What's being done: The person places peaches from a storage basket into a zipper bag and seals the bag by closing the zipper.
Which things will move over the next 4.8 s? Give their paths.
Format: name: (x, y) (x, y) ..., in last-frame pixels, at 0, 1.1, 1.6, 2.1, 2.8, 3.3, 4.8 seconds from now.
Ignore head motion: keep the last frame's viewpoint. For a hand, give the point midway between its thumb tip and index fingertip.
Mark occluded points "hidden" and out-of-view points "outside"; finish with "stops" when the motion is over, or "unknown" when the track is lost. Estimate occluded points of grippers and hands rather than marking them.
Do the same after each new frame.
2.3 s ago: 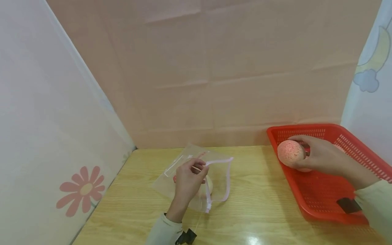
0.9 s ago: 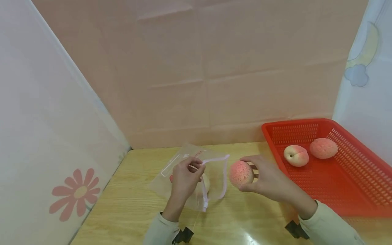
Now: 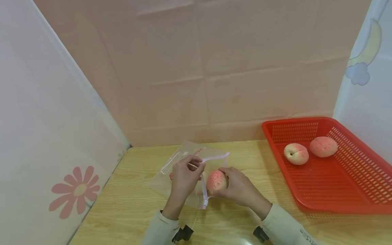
pink and cream peach: (217, 182) (209, 180) (207, 181) (204, 183) stops
right hand: (218, 185) (211, 183) (209, 183) (206, 185) (210, 186) (212, 183) unknown

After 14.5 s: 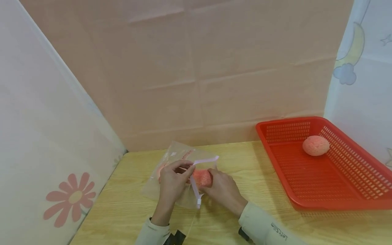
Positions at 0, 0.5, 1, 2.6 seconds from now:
pink and cream peach: (203, 180) (200, 179) (198, 179) (193, 185)
right hand: (207, 183) (205, 182) (203, 182) (254, 140)

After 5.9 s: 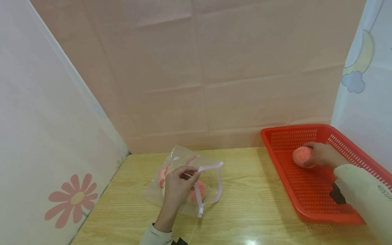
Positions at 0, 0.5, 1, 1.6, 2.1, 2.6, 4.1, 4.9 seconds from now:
pink peach: hidden (301, 155) (300, 153) (299, 150) (299, 150) (294, 148) (286, 144) (278, 145)

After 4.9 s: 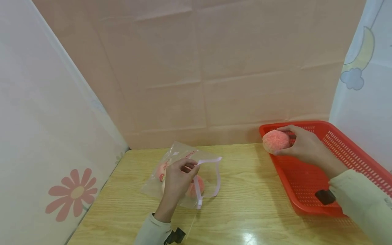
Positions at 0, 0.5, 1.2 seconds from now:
pink peach: (276, 142) (272, 144) (268, 141)

